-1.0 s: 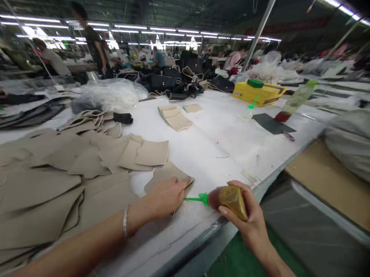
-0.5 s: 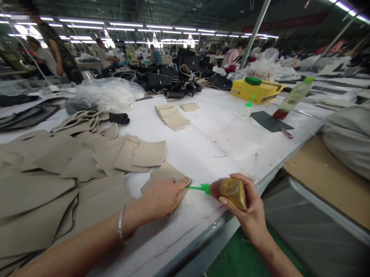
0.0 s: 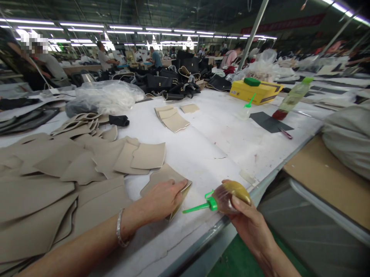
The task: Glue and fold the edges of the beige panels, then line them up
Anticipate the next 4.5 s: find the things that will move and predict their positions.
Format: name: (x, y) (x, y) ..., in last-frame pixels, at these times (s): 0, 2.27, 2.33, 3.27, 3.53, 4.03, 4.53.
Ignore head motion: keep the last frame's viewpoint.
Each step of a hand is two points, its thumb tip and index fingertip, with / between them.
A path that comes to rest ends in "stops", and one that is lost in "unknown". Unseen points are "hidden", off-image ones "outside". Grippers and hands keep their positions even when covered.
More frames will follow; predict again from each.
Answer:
amber glue bottle with green nozzle: (230, 198) hidden hidden hidden (250, 186) (245, 189) (231, 184)
beige panel: (165, 183) (176, 118) (175, 118) (177, 122) stops
beige panel: (149, 155) (149, 155) (149, 155) (155, 156) (161, 175) (156, 180) (156, 178)
left hand: (181, 191)/(189, 183) (182, 127)/(179, 122) (181, 127)/(178, 122) (164, 171)/(162, 162) (168, 192)/(171, 182) (169, 190)/(170, 183) (169, 182)/(174, 183)

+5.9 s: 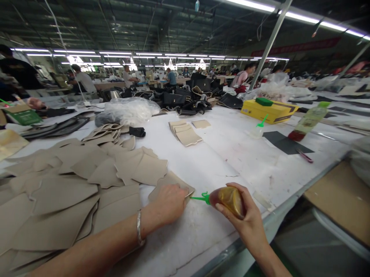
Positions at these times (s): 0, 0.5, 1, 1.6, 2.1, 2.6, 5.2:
amber glue bottle with green nozzle: (226, 200) (226, 201) (218, 217) (219, 221) (223, 217) (227, 205) hidden
beige panel: (172, 189) (171, 189) (171, 191) (171, 191) (171, 190) (171, 189) (192, 139)
left hand: (183, 197)/(187, 195) (183, 199)/(188, 194) (183, 201)/(188, 194) (183, 201)/(188, 192) (184, 202)/(188, 191) (183, 200)/(189, 192) (199, 142)/(197, 143)
right hand: (217, 199)/(227, 185) (218, 204)/(228, 189) (214, 216)/(221, 198) (215, 226)/(221, 205) (216, 223)/(224, 203) (219, 209)/(229, 192) unknown

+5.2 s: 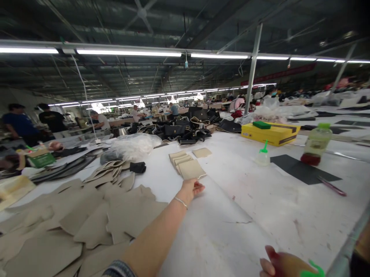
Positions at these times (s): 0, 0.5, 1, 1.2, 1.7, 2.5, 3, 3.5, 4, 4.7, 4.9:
amber glue bottle with green nozzle: hidden outside outside outside outside outside outside (241, 276) outside outside outside
beige panel: (149, 217) (153, 228) outside (172, 272) (170, 261) (167, 259) (167, 256) (166, 256) (167, 258) stops
left hand: (199, 176)/(198, 178) (166, 247)/(169, 231) outside outside outside (180, 270)/(195, 260) (182, 272)/(195, 259) (183, 271)/(196, 259) (181, 272)/(194, 257) (181, 274)/(192, 253) (182, 275)/(192, 253)

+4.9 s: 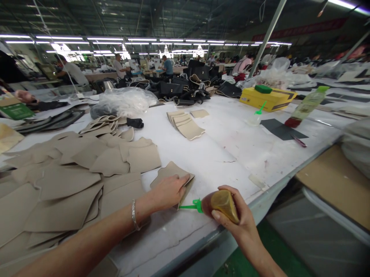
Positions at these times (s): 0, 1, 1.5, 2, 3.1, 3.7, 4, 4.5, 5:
amber glue bottle with green nozzle: (219, 205) (232, 187) (231, 190) (242, 186) (228, 207) (253, 183) hidden hidden hidden
beige panel: (172, 180) (173, 180) (173, 179) (174, 181) (171, 182) (175, 180) (183, 158) (193, 128) (193, 131)
beige panel: (144, 158) (144, 158) (144, 158) (144, 158) (144, 158) (144, 158) (144, 158) (144, 158) (152, 161)
left hand: (184, 186)/(191, 177) (184, 186)/(191, 178) (185, 186)/(191, 179) (184, 185)/(190, 177) (182, 185)/(189, 176) (168, 170)/(164, 169) unknown
right hand: (214, 207)/(222, 189) (222, 191)/(234, 177) (222, 191)/(233, 177) (248, 179)/(239, 176) (226, 205)/(223, 195) (263, 178)/(242, 172) unknown

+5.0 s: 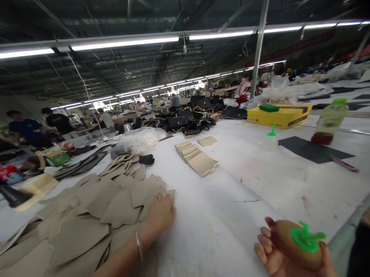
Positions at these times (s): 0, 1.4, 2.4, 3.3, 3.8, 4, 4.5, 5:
amber glue bottle with green nozzle: hidden (243, 270) (250, 262) outside outside outside outside outside
beige panel: (161, 205) (176, 249) (174, 251) (173, 254) (173, 253) (175, 253) (176, 250) (177, 250)
left hand: (174, 210)/(173, 200) (195, 248)/(199, 249) (193, 252)/(206, 245) (195, 256)/(202, 240) stops

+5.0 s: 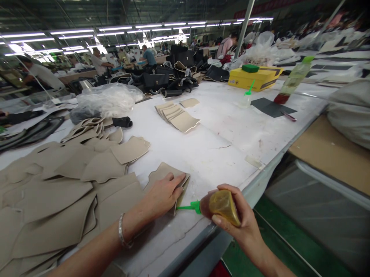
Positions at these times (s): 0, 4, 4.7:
amber glue bottle with green nozzle: (219, 206) (257, 179) (266, 173)
beige panel: (167, 182) (187, 120) (187, 120)
beige panel: (131, 149) (177, 183) (178, 184)
left hand: (181, 186)/(186, 175) (178, 208)/(197, 206) (175, 207)/(190, 203)
right hand: (213, 211)/(220, 189) (272, 173)/(240, 167) (272, 170)/(264, 159)

